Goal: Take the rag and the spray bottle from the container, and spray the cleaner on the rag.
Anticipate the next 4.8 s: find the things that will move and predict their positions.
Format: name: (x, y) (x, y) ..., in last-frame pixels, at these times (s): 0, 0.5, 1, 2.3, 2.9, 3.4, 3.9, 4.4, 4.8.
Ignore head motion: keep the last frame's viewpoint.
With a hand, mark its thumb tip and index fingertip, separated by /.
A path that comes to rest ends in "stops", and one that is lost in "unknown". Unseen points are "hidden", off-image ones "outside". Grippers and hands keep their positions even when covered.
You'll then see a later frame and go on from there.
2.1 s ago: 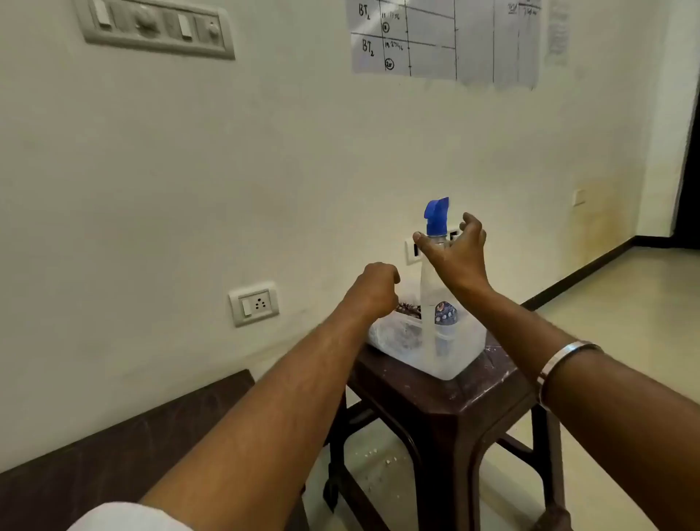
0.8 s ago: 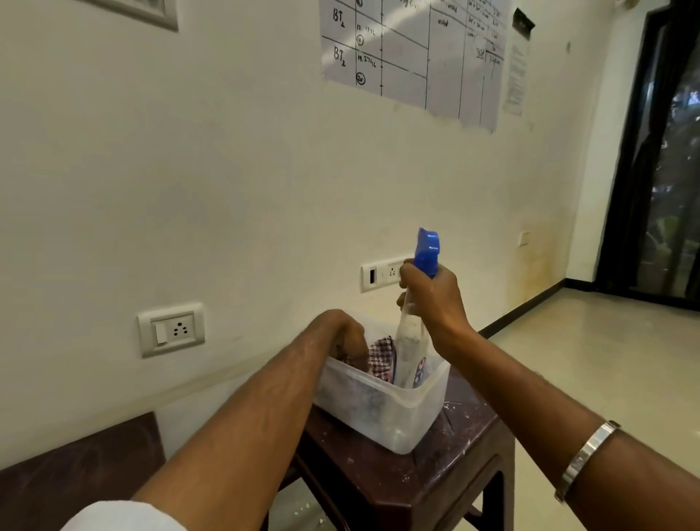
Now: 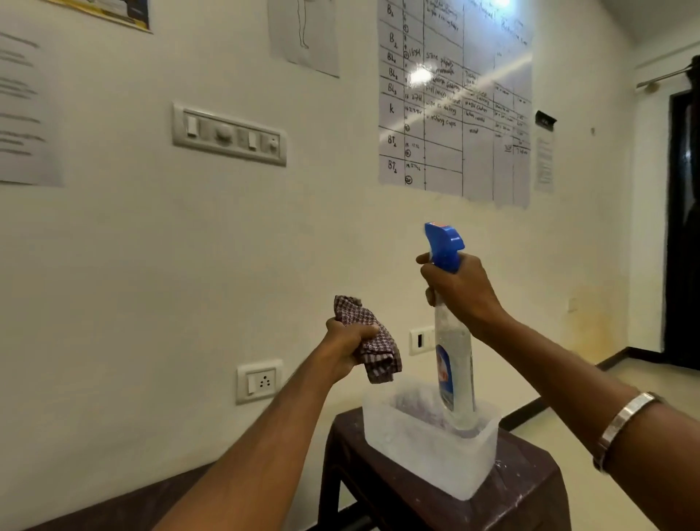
clear spray bottle with blue nozzle: (452, 332) (353, 453) (337, 463) (336, 510) (340, 516) (341, 524) outside (318, 489) (369, 410)
checkered rag: (367, 338) (296, 368) (276, 374) (265, 379) (259, 379) (251, 381) (247, 383) (259, 401) (305, 389)
left hand: (377, 331)/(354, 322) (308, 334)/(317, 338) (264, 348)/(297, 350) (253, 351)/(283, 354) (243, 350)/(275, 353) (233, 351)/(264, 355) (230, 352)/(265, 358) (249, 368)/(279, 373) (317, 374)/(306, 356)
right hand: (422, 267)/(421, 263) (313, 369)/(314, 381) (297, 378)/(301, 393) (287, 427)/(294, 442) (291, 434)/(297, 445) (296, 443)/(300, 457) (273, 485)/(282, 496) (281, 391)/(282, 407) (334, 327)/(342, 337)

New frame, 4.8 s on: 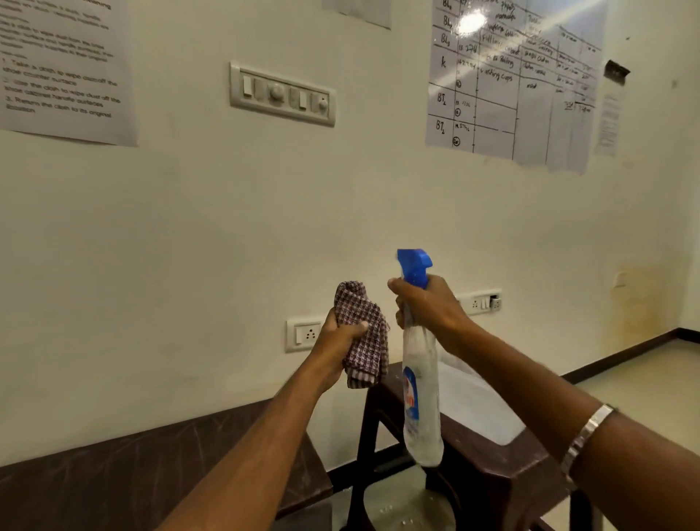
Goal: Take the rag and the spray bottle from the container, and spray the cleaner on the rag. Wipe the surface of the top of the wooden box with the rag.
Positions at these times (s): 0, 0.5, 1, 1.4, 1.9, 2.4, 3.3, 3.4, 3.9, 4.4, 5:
clear spray bottle with blue nozzle: (420, 357) (486, 300) (508, 339) (510, 345) (508, 340) (508, 340) hidden hidden hidden hidden hidden
checkered rag: (363, 334) (434, 316) (432, 344) (433, 347) (403, 339) (308, 354) (269, 380) (272, 379) (258, 403) (250, 405) (253, 406)
left hand: (367, 325)/(356, 309) (439, 308)/(423, 290) (435, 336)/(423, 320) (434, 339)/(423, 321) (407, 329)/(397, 312) (313, 343)/(295, 333) (205, 503)/(192, 487) (206, 499)/(192, 483) (213, 506)/(194, 484) stops
right hand: (389, 281)/(395, 290) (477, 221)/(486, 236) (497, 271)/(511, 281) (486, 294)/(509, 297) (438, 301)/(465, 288) (303, 330)/(301, 322) (275, 390)/(277, 378) (281, 388)/(281, 372) (250, 410)/(259, 397) (242, 412)/(247, 397) (245, 415)/(254, 399)

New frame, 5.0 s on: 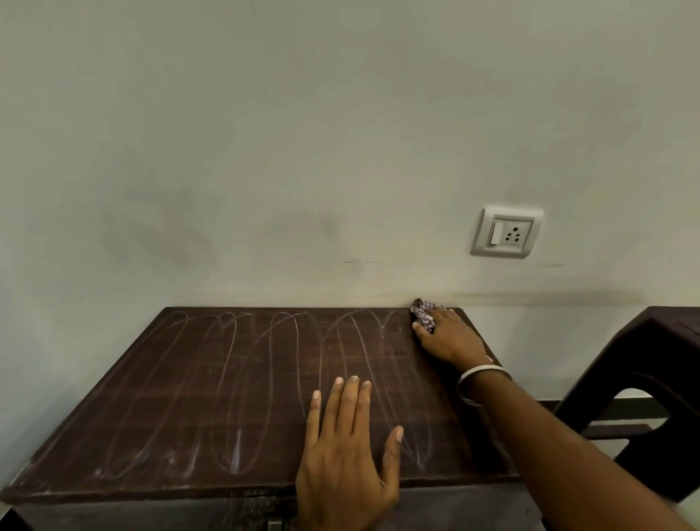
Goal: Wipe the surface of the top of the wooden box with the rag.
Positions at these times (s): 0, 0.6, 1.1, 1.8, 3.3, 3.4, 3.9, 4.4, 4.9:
checkered rag: (424, 314) (436, 325) (463, 336) (477, 354) (470, 404) (438, 406) (449, 393) (367, 388) (397, 364)
left hand: (398, 431)/(367, 392) (395, 427)/(365, 397) (394, 425)/(362, 398) (394, 430)/(359, 399) (330, 431)/(315, 385) (319, 430)/(306, 382) (313, 427)/(300, 380) stops
right hand: (416, 323)/(423, 304) (424, 335)/(435, 317) (454, 345)/(467, 329) (465, 365)/(477, 349) (453, 421)/(472, 394) (418, 423)/(439, 393) (435, 412)/(454, 386) (354, 409)/(372, 373) (382, 381)/(401, 356)

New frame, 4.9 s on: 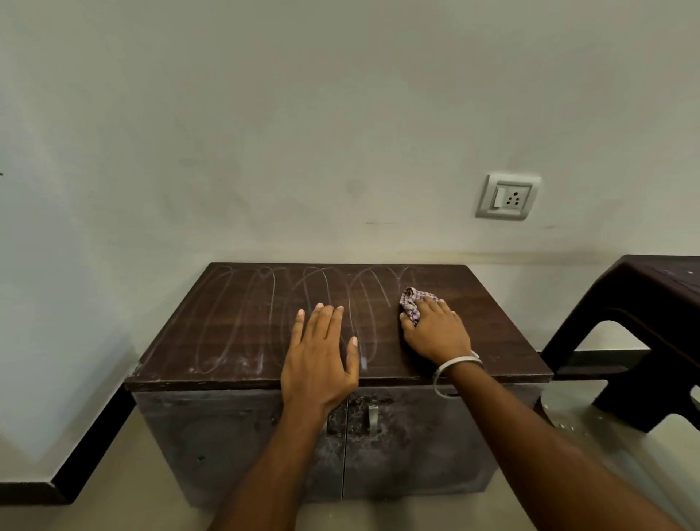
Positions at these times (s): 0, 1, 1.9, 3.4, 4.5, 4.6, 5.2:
checkered rag: (415, 302) (388, 287) (415, 269) (342, 266) (406, 274) (395, 275) (408, 289)
left hand: (353, 339)/(337, 307) (354, 337)/(339, 307) (327, 340)/(320, 307) (263, 336)/(260, 307) (263, 336)/(258, 311) stops
right hand: (403, 315)/(417, 298) (381, 296)/(390, 281) (411, 279)/(421, 266) (338, 270)/(345, 257) (399, 284)/(409, 274) (386, 287)/(397, 276) (402, 302)/(413, 289)

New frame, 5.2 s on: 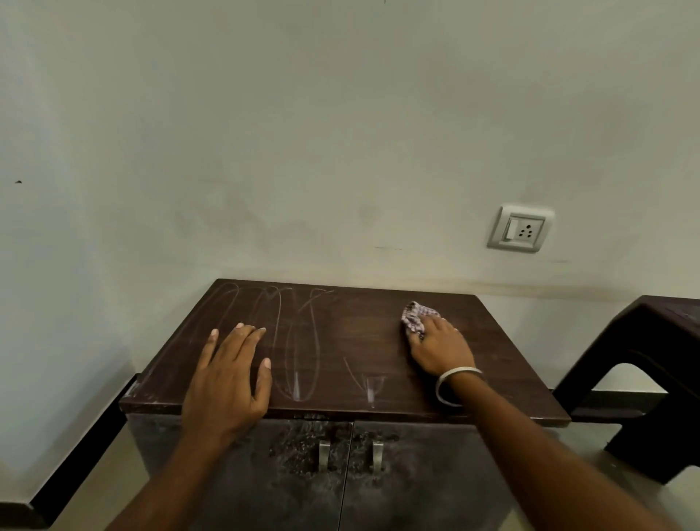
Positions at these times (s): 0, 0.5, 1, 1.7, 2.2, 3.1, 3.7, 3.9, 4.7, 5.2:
checkered rag: (417, 317) (335, 338) (446, 339) (416, 352) (469, 356) (329, 338) (262, 328) (312, 318) (318, 299) (300, 286)
left hand: (266, 360)/(260, 335) (267, 362)/(259, 336) (267, 361)/(259, 334) (264, 361)/(258, 332) (230, 359)/(227, 332) (230, 358)/(227, 330) stops
right hand: (410, 330)/(422, 318) (325, 357)/(337, 334) (436, 355)/(449, 338) (408, 371)/(418, 349) (454, 373)/(471, 358) (316, 355)/(334, 331) (250, 347)/(267, 321) (302, 334)/(318, 315) (310, 311)/(324, 296) (291, 302)/(305, 284)

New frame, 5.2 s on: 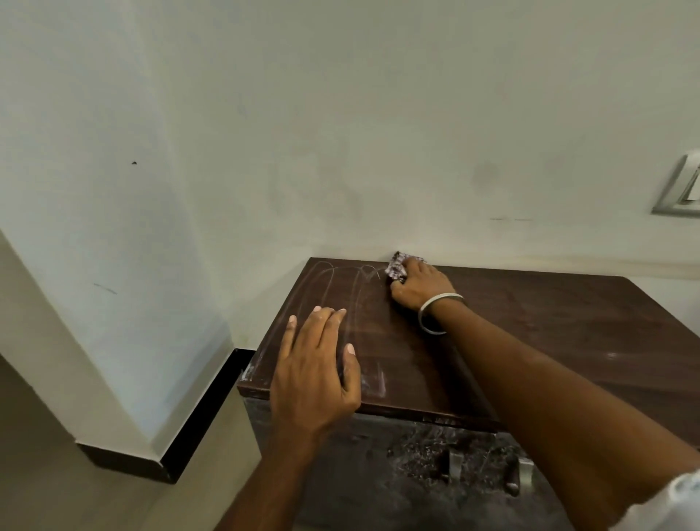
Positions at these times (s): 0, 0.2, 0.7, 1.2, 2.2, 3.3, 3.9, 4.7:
checkered rag: (402, 266) (377, 267) (595, 286) (494, 296) (699, 357) (337, 327) (329, 327) (346, 274)
left hand: (349, 346)/(342, 313) (349, 347)/(342, 313) (348, 347)/(342, 315) (351, 348)/(339, 319) (344, 348)/(335, 318) (282, 339)/(280, 314) (285, 340)/(283, 310) (284, 339)/(285, 309)
right hand: (394, 283)/(406, 263) (371, 280)/(380, 261) (584, 298)/(600, 280) (483, 313)/(491, 293) (676, 378)/(695, 357) (330, 353)/(338, 320) (337, 353)/(330, 317) (349, 287)/(350, 266)

